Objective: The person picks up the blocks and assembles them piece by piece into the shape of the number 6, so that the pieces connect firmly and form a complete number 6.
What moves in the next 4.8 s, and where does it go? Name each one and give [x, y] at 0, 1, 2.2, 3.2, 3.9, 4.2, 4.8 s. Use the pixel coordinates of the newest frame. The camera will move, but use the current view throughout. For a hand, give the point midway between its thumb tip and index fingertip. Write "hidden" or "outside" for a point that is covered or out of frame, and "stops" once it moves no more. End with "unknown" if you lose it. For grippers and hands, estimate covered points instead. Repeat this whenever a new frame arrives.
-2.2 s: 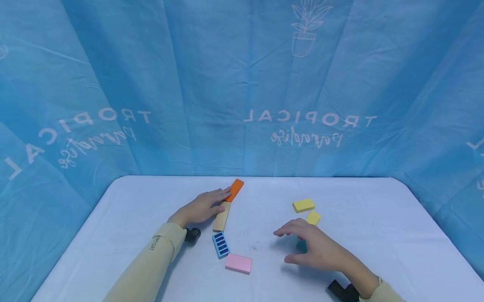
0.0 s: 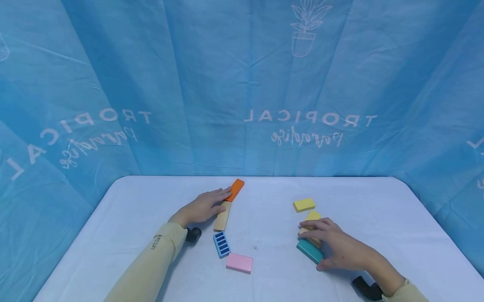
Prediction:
teal block: [310, 251] [305, 249] [282, 261] [272, 266] [271, 265] [272, 265] [271, 261]
right hand: [300, 251] [294, 249] [271, 262] [261, 268] [268, 267] [269, 265] [269, 260]

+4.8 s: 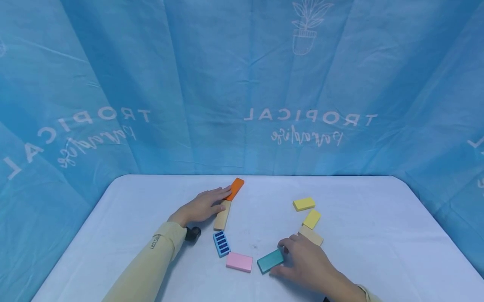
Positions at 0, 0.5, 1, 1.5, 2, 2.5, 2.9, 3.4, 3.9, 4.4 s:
right hand: [269, 260] [263, 261] [266, 258] [266, 258] [266, 256] [275, 251] [285, 239] [293, 230] [297, 232] [300, 240]

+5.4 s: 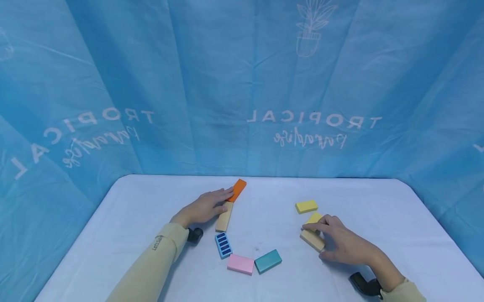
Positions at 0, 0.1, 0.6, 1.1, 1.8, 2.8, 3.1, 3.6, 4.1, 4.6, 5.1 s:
plain wooden block: [312, 240] [312, 240] [313, 240] [312, 239] [309, 241] [295, 238] [292, 236] [287, 237] [285, 237] stops
right hand: [303, 241] [304, 240] [304, 240] [304, 238] [300, 240] [285, 237] [281, 236] [277, 237] stops

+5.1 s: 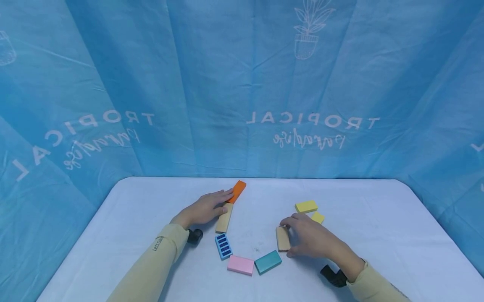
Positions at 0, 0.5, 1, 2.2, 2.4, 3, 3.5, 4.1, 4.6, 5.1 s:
right hand: [277, 240] [276, 241] [275, 240] [288, 226] [292, 222] [305, 218] [308, 217] [308, 218] [308, 220] [309, 223]

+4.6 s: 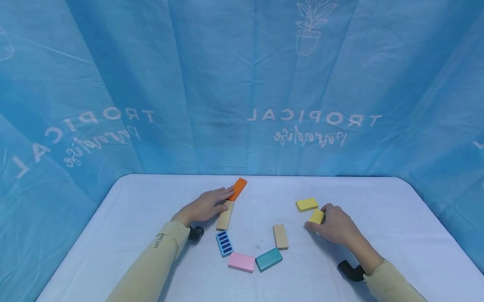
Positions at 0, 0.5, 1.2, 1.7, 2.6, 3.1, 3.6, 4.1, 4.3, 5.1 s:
yellow block: [316, 218] [316, 219] [310, 217] [296, 213] [273, 212] [269, 210] [269, 212] stops
right hand: [309, 218] [310, 220] [302, 216] [289, 212] [265, 212] [261, 209] [260, 212] stops

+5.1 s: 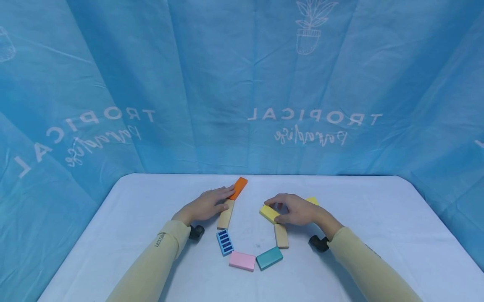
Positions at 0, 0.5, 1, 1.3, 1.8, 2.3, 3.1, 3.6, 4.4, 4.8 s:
right hand: [264, 211] [263, 212] [263, 213] [265, 212] [276, 205] [292, 198] [303, 193] [303, 199] [301, 203] [301, 204]

